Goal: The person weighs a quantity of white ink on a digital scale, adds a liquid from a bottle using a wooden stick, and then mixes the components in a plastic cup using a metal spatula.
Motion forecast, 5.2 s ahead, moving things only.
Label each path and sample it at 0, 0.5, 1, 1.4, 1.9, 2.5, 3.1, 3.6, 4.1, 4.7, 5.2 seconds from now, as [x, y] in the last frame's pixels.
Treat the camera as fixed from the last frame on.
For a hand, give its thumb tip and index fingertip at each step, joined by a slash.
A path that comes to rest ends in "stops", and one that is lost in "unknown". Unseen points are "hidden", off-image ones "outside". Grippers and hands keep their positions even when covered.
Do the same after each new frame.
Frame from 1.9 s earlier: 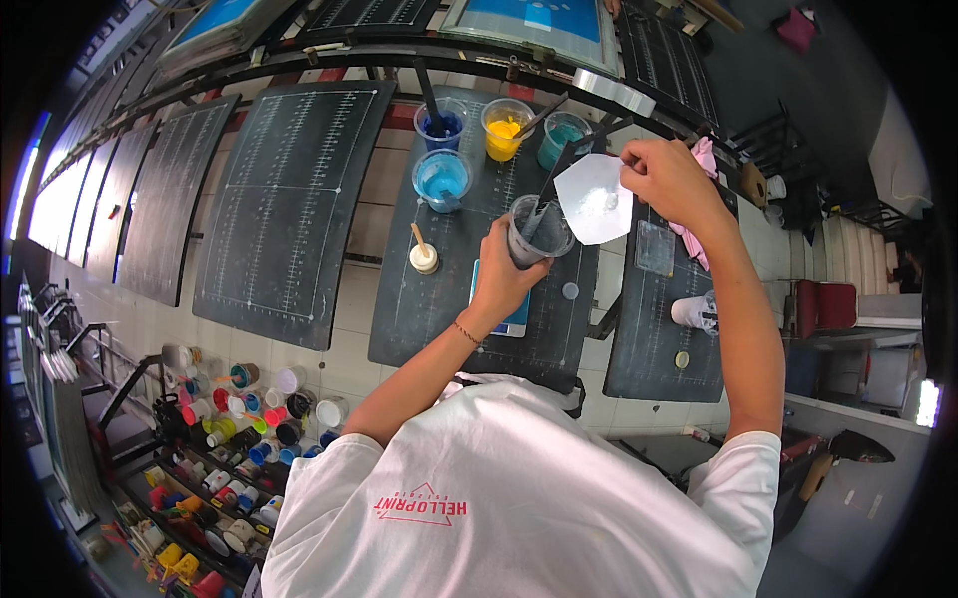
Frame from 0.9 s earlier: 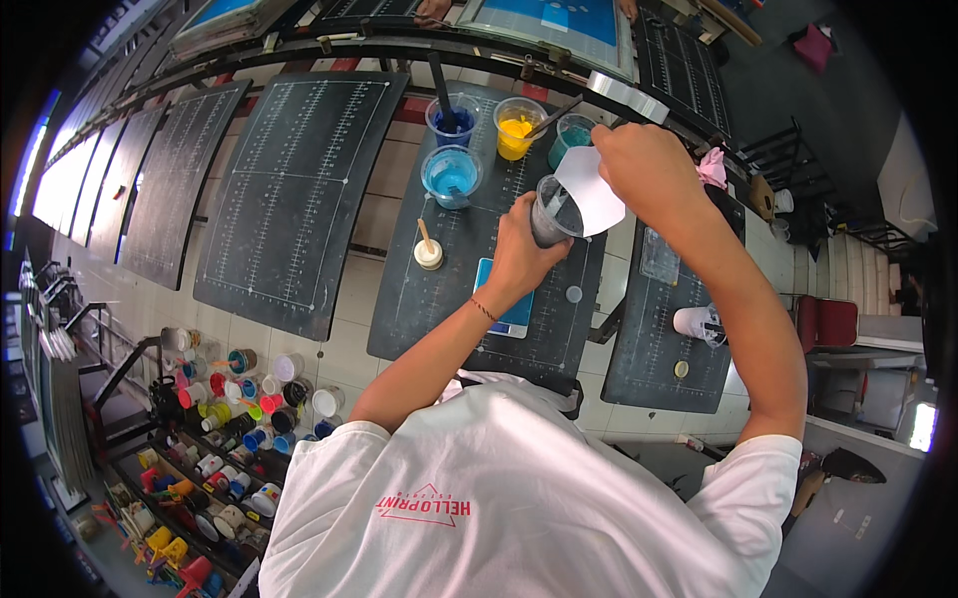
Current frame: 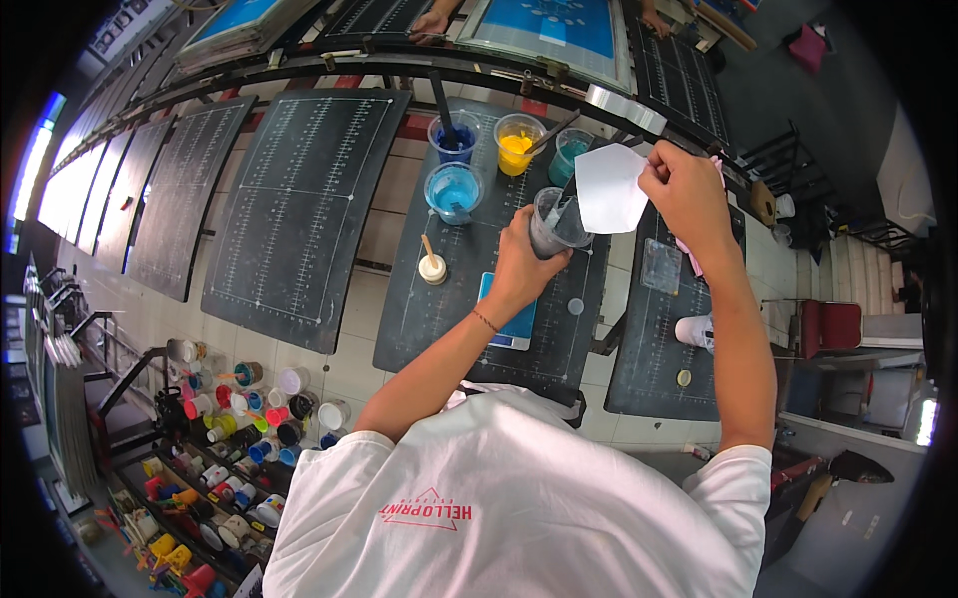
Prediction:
clear plastic cup of gray ink: [561, 221] [566, 223] [566, 225] [525, 244] [499, 278] [531, 287] [542, 299] [543, 279] [537, 262] [528, 265] [521, 262]
white piece of paper: [611, 188] [605, 200] [599, 202] [641, 177] [541, 220] stops
metal spatula with dark handle: [566, 199] [568, 209] [567, 209] [537, 202] [513, 244] [580, 279] [579, 305] [573, 286] [578, 265] [574, 282] [579, 273]
left hand: [566, 254]/[533, 209] [569, 255]/[540, 208] [571, 253]/[542, 208] [539, 272]/[509, 227] [517, 312]/[498, 264] [517, 292]/[531, 270] [511, 268]/[542, 272] [509, 254]/[536, 257] [504, 230]/[523, 234] [496, 229]/[518, 231] [493, 229]/[515, 230]
right hand: [647, 170]/[654, 167] [622, 182]/[622, 175] [614, 176]/[615, 170] [663, 186]/[664, 192] [559, 213]/[567, 218] [581, 266]/[577, 270] [568, 303]/[573, 296] [572, 291]/[574, 280] [577, 265]/[581, 271] stops

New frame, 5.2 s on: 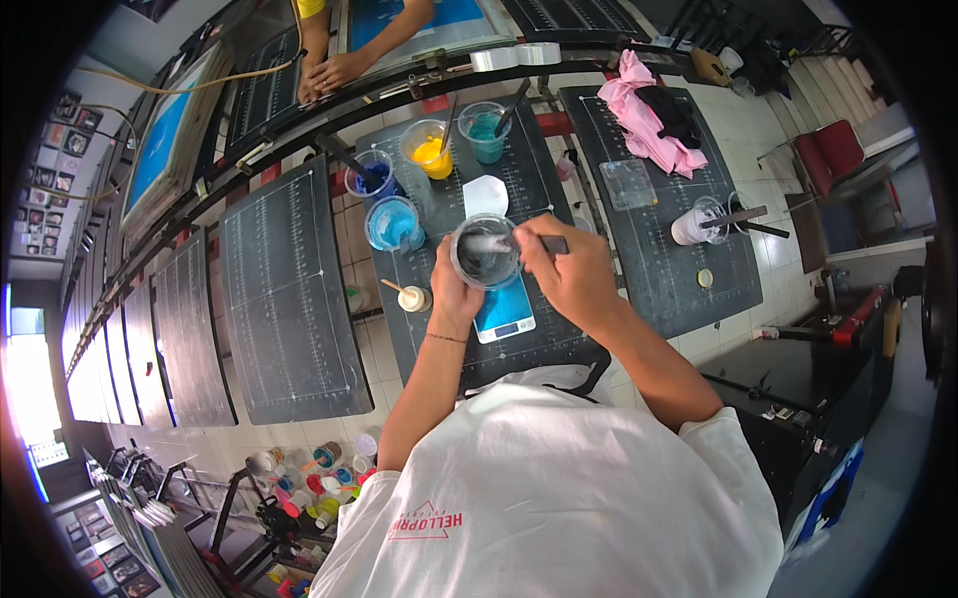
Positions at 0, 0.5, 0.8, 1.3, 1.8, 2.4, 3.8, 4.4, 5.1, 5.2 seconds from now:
clear plastic cup of gray ink: [488, 251] [487, 248] [487, 245] [493, 253] [495, 246] [505, 240] [520, 244] [509, 249] [507, 238] [513, 244]
metal spatula with dark handle: [524, 244] [522, 238] [519, 256] [523, 264] [527, 238] [531, 234] [545, 269] [550, 261] [543, 268] [545, 248]
left hand: [448, 236]/[468, 226] [444, 234]/[464, 226] [442, 232]/[462, 223] [449, 235]/[469, 226] [447, 230]/[467, 225] [451, 227]/[472, 222] [474, 229]/[495, 229] [458, 225]/[482, 222] [448, 221]/[472, 216] [452, 221]/[475, 216]
right hand: [514, 243]/[521, 244] [516, 237]/[524, 239] [519, 241]/[527, 244] [519, 248]/[527, 255] [528, 229]/[532, 236] [528, 230]/[543, 239] [560, 276]/[560, 261] [558, 251]/[573, 254] [551, 266]/[557, 262] [549, 254]/[555, 254]

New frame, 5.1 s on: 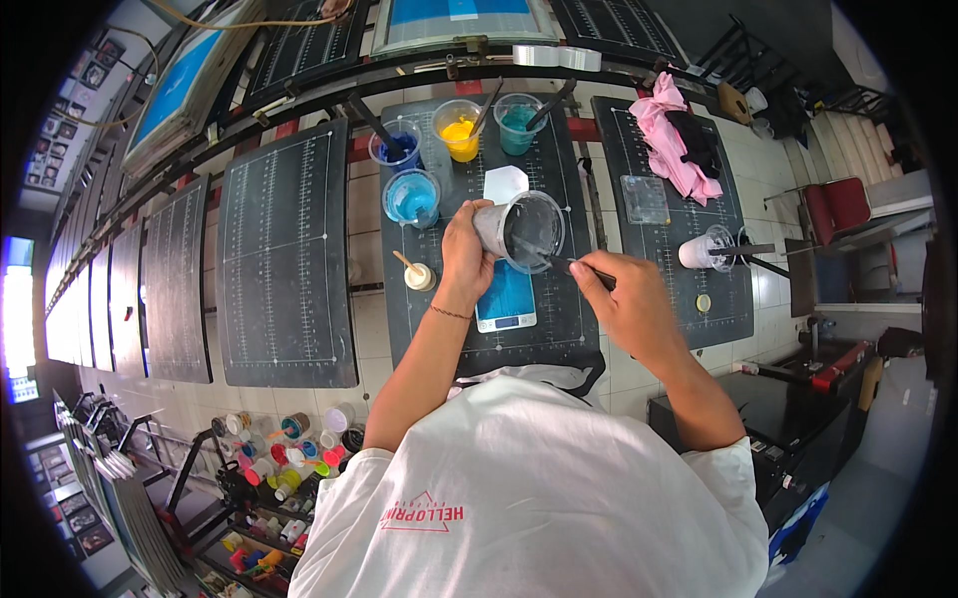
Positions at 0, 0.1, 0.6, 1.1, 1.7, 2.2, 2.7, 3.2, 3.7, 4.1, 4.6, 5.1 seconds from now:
clear plastic cup of gray ink: [524, 232] [529, 239] [514, 241] [507, 237] [521, 232] [518, 250] [529, 261] [519, 239] [511, 221] [513, 247] [524, 243] [524, 248]
metal spatula with dark handle: [566, 265] [572, 246] [557, 255] [558, 231] [576, 251] [558, 276] [549, 280] [572, 251] [580, 233] [560, 271] [580, 271] [586, 257]
left hand: [468, 204]/[492, 204] [472, 205]/[496, 204] [471, 210]/[494, 209] [479, 215]/[505, 212] [473, 203]/[497, 203] [489, 217]/[522, 219] [506, 227]/[536, 234] [471, 208]/[496, 203] [458, 210]/[489, 202] [463, 219]/[497, 213] [475, 223]/[506, 213] [485, 217]/[513, 214]
right hand: [575, 264]/[579, 262] [576, 252]/[580, 253] [559, 258]/[570, 265] [561, 242]/[577, 247] [586, 257]/[604, 269] [565, 287]/[585, 288] [559, 288]/[583, 286] [576, 250]/[585, 269] [581, 242]/[588, 254] [565, 266]/[579, 272] [584, 274]/[595, 275] [590, 254]/[606, 264]

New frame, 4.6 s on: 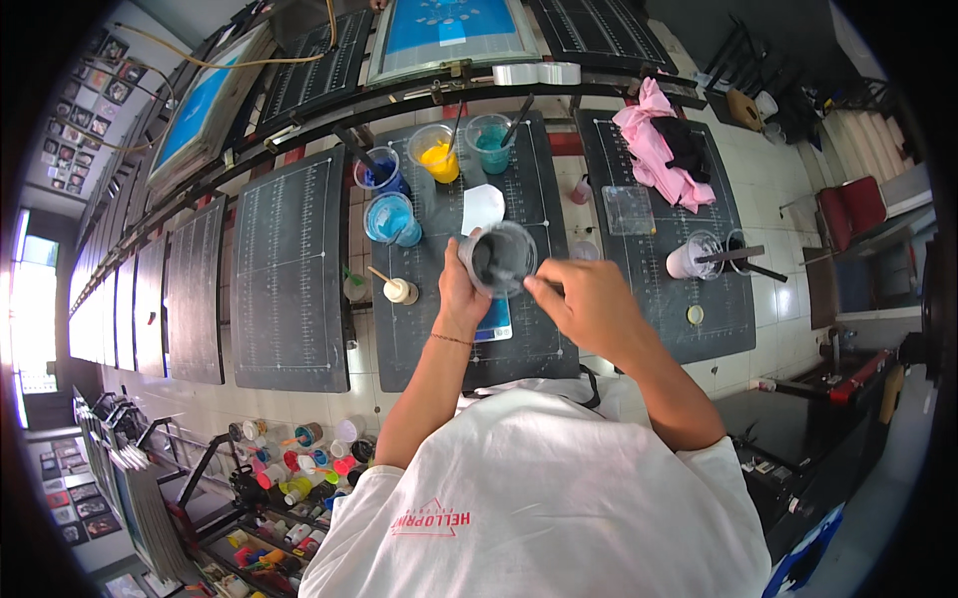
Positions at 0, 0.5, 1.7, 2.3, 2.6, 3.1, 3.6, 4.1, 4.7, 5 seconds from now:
metal spatula with dark handle: [527, 281] [527, 267] [538, 235] [533, 261] [544, 232] [544, 242] [538, 249] [532, 264] [545, 234] [531, 265]
right hand: [529, 283]/[544, 285] [529, 263]/[550, 273] [544, 236]/[560, 244] [540, 245]/[554, 256] [551, 229]/[565, 240] [543, 241]/[558, 248] [537, 251]/[553, 258] [534, 261]/[549, 268] [547, 237]/[562, 248] [536, 264]/[550, 272]

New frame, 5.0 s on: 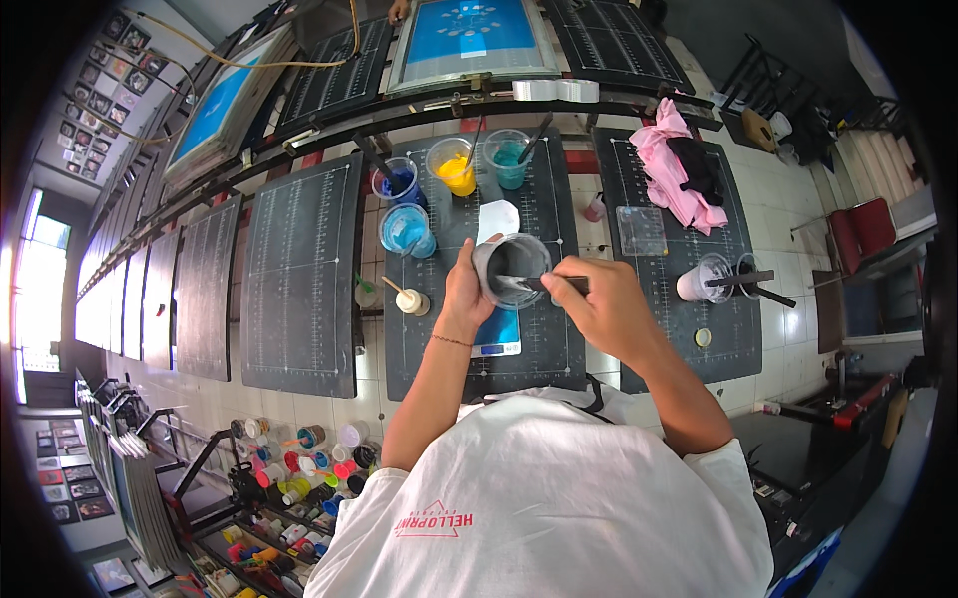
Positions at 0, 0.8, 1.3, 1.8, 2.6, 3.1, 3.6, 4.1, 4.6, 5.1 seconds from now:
clear plastic cup of gray ink: [515, 271] [516, 266] [516, 285] [546, 311] [556, 305] [556, 307] [550, 295] stops
metal spatula with dark handle: [542, 283] [546, 269] [539, 285] [551, 290] [562, 295] [548, 306] [543, 309] [551, 305] [562, 298] [577, 274]
left hand: [467, 242]/[499, 236] [465, 241]/[500, 237] [491, 257]/[520, 255] [532, 284]/[557, 282] [528, 287]/[557, 283] [529, 283]/[557, 279] [520, 278]/[548, 276] [528, 277]/[553, 278] stops
right hand: [547, 282]/[560, 290] [553, 260]/[563, 266] [541, 279]/[558, 287] [543, 278]/[553, 282] [597, 215]/[602, 258] [573, 254]/[592, 296] [583, 266]/[591, 300] [591, 266]/[594, 305] [588, 263]/[597, 303] [605, 247]/[599, 288]

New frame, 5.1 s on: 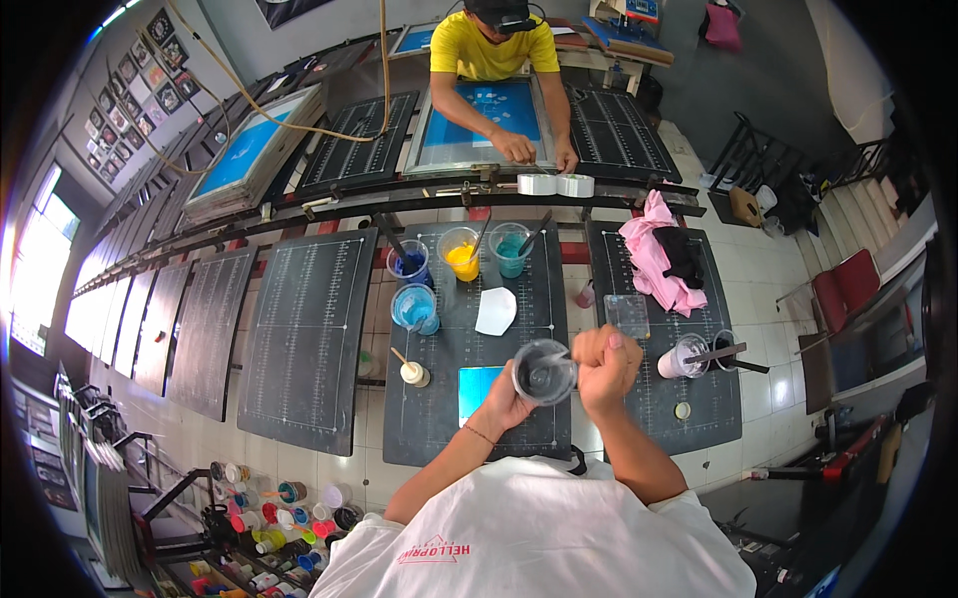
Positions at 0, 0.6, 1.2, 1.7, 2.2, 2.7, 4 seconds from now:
clear plastic cup of gray ink: [545, 372] [546, 375] [547, 373] [543, 368] [533, 355] [525, 353] [509, 342]
metal spatula with dark handle: [566, 356] [551, 371] [564, 353] [561, 353] [561, 339] [551, 353] [546, 335]
left hand: [521, 357]/[548, 355] [524, 356]/[548, 353] [525, 355]/[551, 350] [520, 351]/[548, 345] [508, 344]/[535, 338] [490, 339]/[515, 336] [482, 329]/[502, 322]
right hand: [591, 333]/[585, 368] [560, 330]/[575, 365] [595, 308]/[588, 346] [607, 309]/[590, 346] [581, 303]/[571, 320] [555, 360]/[576, 354] [550, 334]/[570, 346]

